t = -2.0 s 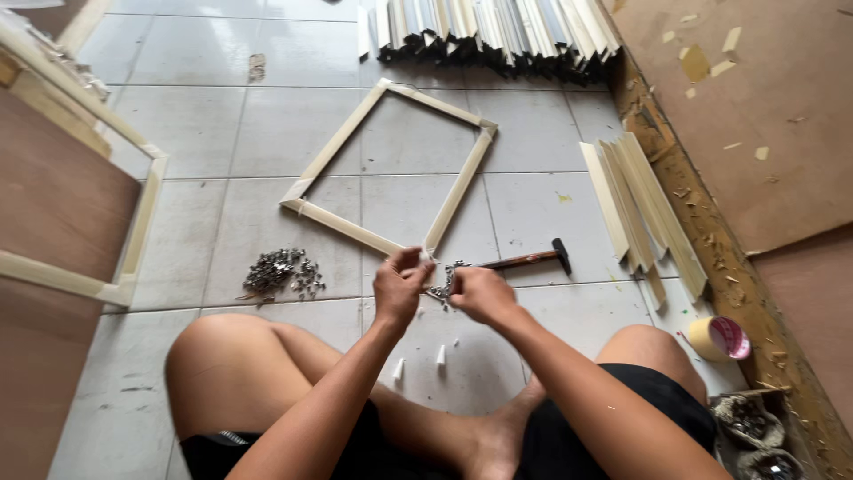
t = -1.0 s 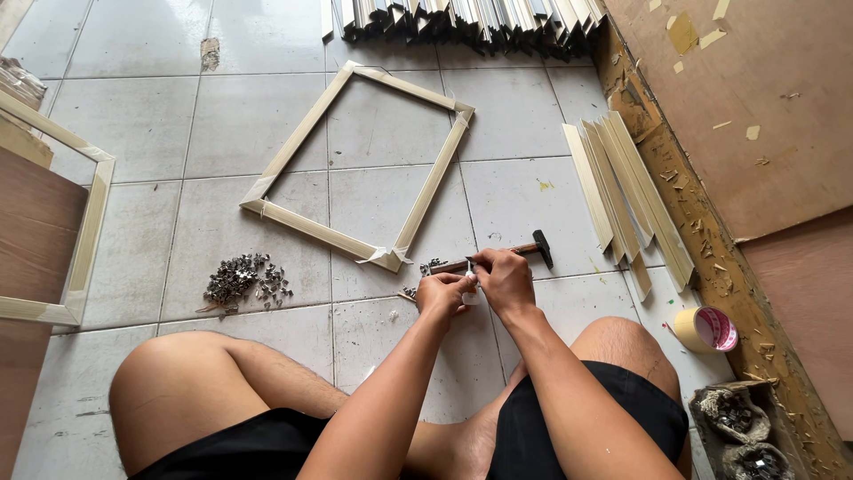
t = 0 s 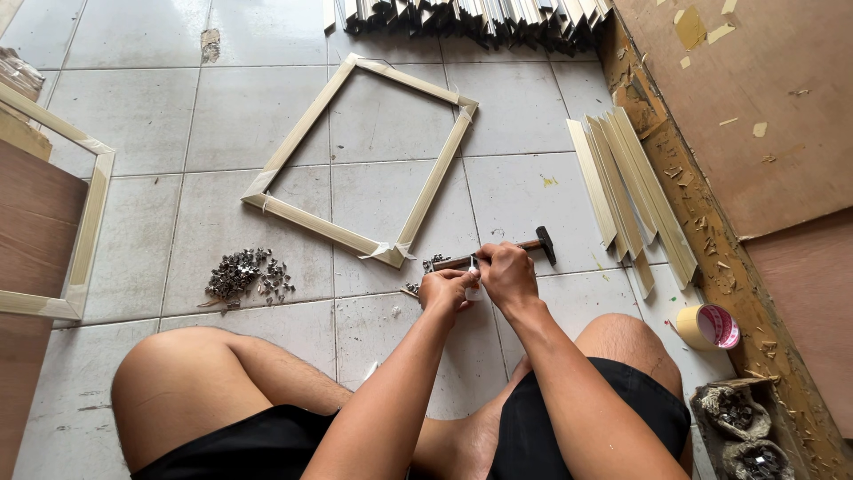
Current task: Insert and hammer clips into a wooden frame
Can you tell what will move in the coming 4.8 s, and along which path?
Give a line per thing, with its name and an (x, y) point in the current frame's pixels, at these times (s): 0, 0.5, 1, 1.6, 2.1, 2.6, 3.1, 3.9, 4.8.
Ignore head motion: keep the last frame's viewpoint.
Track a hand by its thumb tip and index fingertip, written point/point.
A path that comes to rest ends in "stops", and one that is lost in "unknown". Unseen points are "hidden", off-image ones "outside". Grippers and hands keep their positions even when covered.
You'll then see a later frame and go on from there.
small white glue bottle: (473, 281) (472, 281) (471, 282) (470, 283) (428, 270) (393, 264) (372, 284) (383, 306) (389, 286)
small metal cutter blade: (475, 257) (473, 258) hidden hidden (500, 301) stops
wooden-handled hammer: (513, 248) (513, 248) (513, 248) (513, 248) (500, 267) (540, 238) stops
small bunch of metal nails: (421, 276) (421, 276) (421, 276) (421, 276) (421, 276) (421, 276) (422, 290) (417, 296) (423, 302)
left hand: (479, 272)/(472, 273) (476, 277)/(471, 275) (477, 278)/(472, 275) (479, 277)/(471, 276) (436, 277)/(430, 262) (400, 272)/(398, 256) (378, 293)/(380, 278) (379, 317)/(389, 304) (394, 299)/(388, 294)
right hand: (483, 261)/(477, 259) (481, 257)/(473, 259) (478, 262)/(473, 259) (504, 294)/(500, 284) (497, 272)/(484, 254) (525, 241)/(520, 226) (435, 276)/(417, 276) (433, 280)/(410, 280) (390, 302)/(383, 278)

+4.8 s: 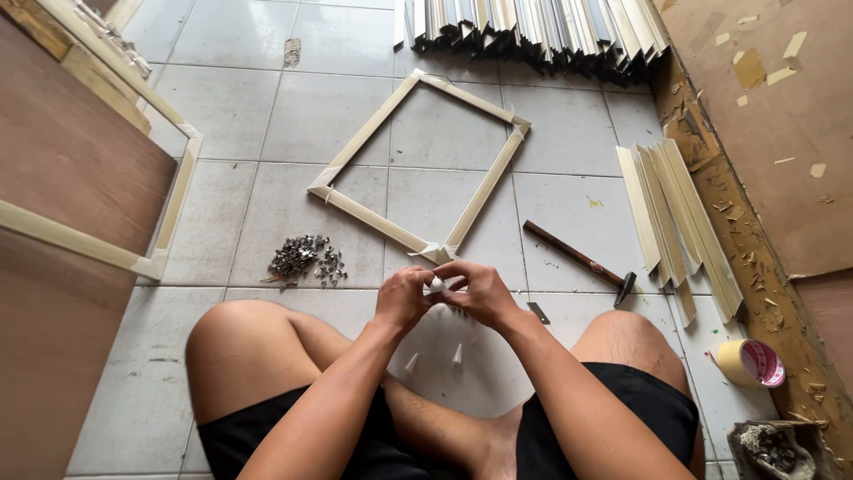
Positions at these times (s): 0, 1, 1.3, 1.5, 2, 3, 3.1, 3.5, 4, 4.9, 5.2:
small wooden picture frame: (422, 165) (422, 165) (422, 165) (417, 166) (418, 162) (557, 103) (561, 111) (548, 111) (571, 119) (581, 123) (586, 140)
small white glue bottle: (436, 284) (527, 256) (521, 252) stops
left hand: (439, 298)/(433, 292) (407, 253)/(417, 237) (405, 253)/(415, 239) (406, 256)/(414, 243) (408, 243)/(416, 229) (415, 239)/(405, 173) (419, 228)/(406, 175) (412, 217)/(399, 184) (416, 243)/(423, 186) (429, 246)/(423, 231) (421, 245)/(418, 231)
right hand: (438, 298)/(433, 276) (518, 262)/(535, 238) (490, 247)/(497, 242) (465, 257)/(470, 253) (461, 233)/(461, 232) (440, 241)/(450, 230) (439, 244)/(448, 233) (435, 245)/(442, 235) (433, 254)/(445, 243) (477, 256)/(462, 227) (517, 261)/(547, 229)

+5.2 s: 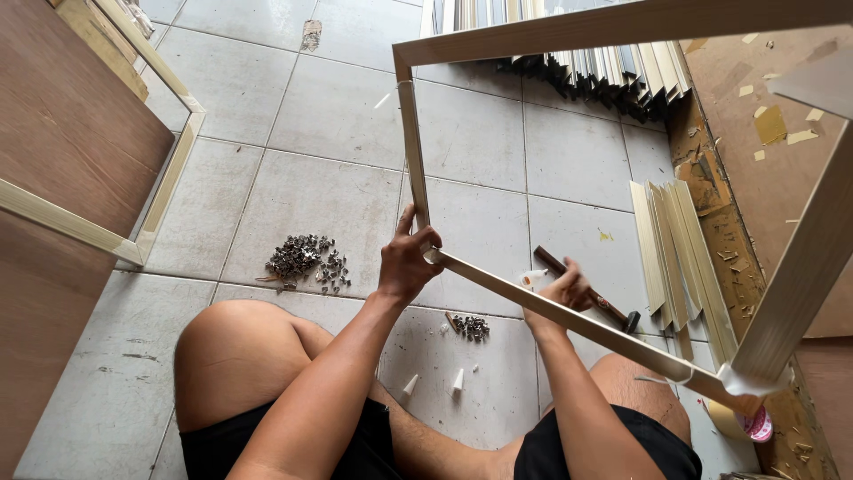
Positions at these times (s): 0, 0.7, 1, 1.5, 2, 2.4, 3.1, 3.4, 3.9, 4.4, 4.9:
small wooden picture frame: (624, 180) (637, 241) (644, 270) (647, 275) (645, 278) (646, 278) (644, 266) (628, 206) (559, 129) (490, 155) (430, 129)
small white glue bottle: (532, 279) (484, 265) (478, 272) (477, 272) (477, 271) (477, 270) (496, 256) (510, 266) stops
left hand: (437, 263)/(436, 248) (448, 274)/(465, 228) (450, 279)/(468, 233) (450, 279)/(471, 234) (450, 279)/(470, 234) (450, 280)/(470, 234) (448, 279)/(466, 234) (440, 272)/(452, 225) (422, 254)/(421, 207) (408, 217)/(419, 217) (285, 101)/(310, 109)
right hand: (529, 288)/(565, 261) (474, 271)/(474, 264) (472, 281)/(469, 274) (472, 280)/(468, 272) (472, 280)/(467, 271) (472, 279)/(466, 271) (490, 261)/(488, 256) (502, 271)/(505, 257) (493, 274)/(494, 242) (463, 217)/(454, 227) (531, 205)/(519, 171)

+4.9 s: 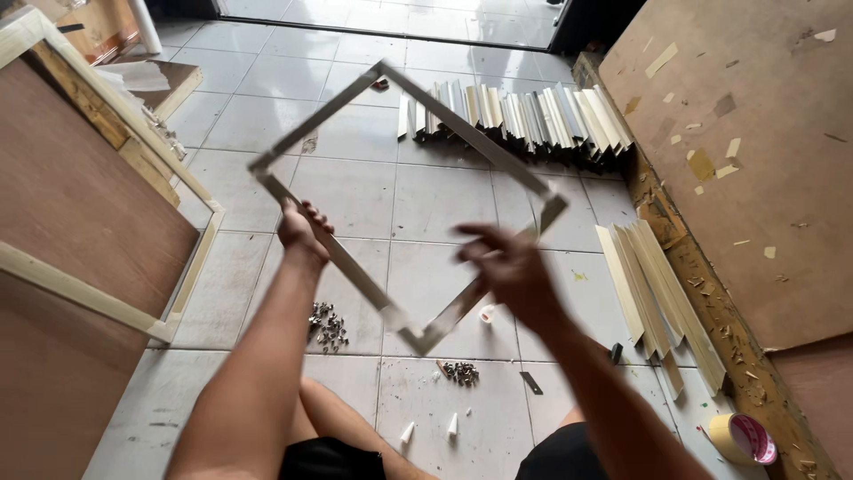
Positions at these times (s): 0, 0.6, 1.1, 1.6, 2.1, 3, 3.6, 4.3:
small wooden picture frame: (407, 204) (431, 209) (464, 226) (471, 194) (495, 185) (404, 232) (396, 211) (413, 233)
left hand: (287, 197)/(307, 201) (355, 150)/(320, 130) (422, 300)/(416, 299) (407, 290)/(399, 287) (371, 272)/(384, 276) (349, 276)/(368, 283) (348, 271)/(369, 284) (431, 207)/(411, 183)
right hand: (468, 252)/(458, 228) (505, 248)/(496, 263) (492, 267)/(483, 271) (483, 274)/(474, 276) (499, 281)/(483, 290) (438, 291)/(433, 293) (442, 294)/(436, 296) (465, 261)/(455, 266)

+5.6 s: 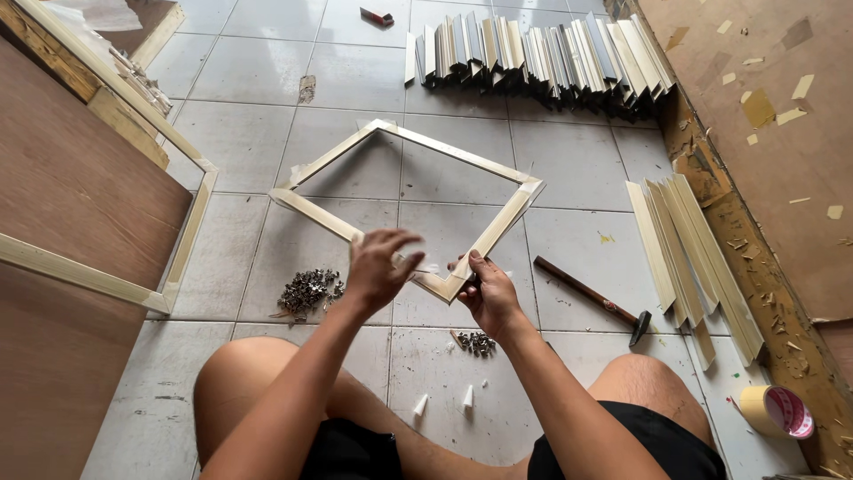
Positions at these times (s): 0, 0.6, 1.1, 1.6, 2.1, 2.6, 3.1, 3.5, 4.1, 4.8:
small wooden picture frame: (411, 203) (368, 164) (366, 149) stops
small white glue bottle: (503, 280) (503, 280) (510, 267) (576, 255) stops
small metal cutter blade: (551, 354) (551, 354) (551, 354) (551, 354) (546, 348) (502, 300) (439, 285) (430, 282) (471, 279) (452, 255)
left hand: (424, 250)/(423, 240) (356, 240)/(362, 246) (448, 279)/(448, 242) (478, 303)/(487, 286) (482, 304)/(493, 288) (448, 274)/(456, 260) (428, 256)/(430, 242) (416, 246)/(418, 236) (427, 260)/(433, 249) (417, 259)/(425, 237)
right hand: (471, 251)/(462, 258) (436, 260)/(438, 251) (498, 270)/(506, 267) (567, 261)/(579, 257) (544, 364)/(552, 347) (499, 314)/(509, 306) (446, 289)/(440, 281) (435, 287)/(429, 279) (471, 288)/(464, 281) (457, 258)/(450, 254)

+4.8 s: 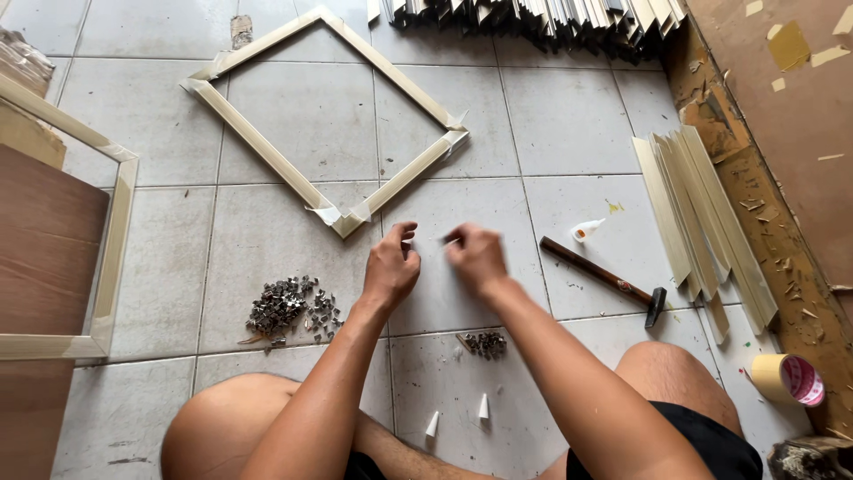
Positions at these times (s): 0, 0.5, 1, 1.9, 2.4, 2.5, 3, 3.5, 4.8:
small wooden picture frame: (329, 117) (329, 117) (329, 117) (329, 117) (329, 117) (329, 117) (329, 117) (337, 121) (403, 137)
small metal cutter blade: (446, 240) (486, 226) (520, 226) (488, 272) (499, 185) (452, 213) (384, 345) (408, 358) (408, 358)
left hand: (409, 254)/(416, 225) (415, 246)/(416, 221) (412, 250)/(419, 224) (440, 251)/(443, 233) (413, 229)/(412, 215) (409, 223)/(408, 210) (400, 218)/(400, 209) (299, 214)/(297, 211) (412, 221)/(412, 229)
right hand: (453, 245)/(444, 239) (492, 231)/(486, 225) (527, 233)/(526, 224) (492, 277)/(485, 270) (504, 190)/(499, 185) (455, 222)/(449, 215) (390, 346)/(386, 343) (385, 220)/(356, 200) (506, 270)/(498, 243)

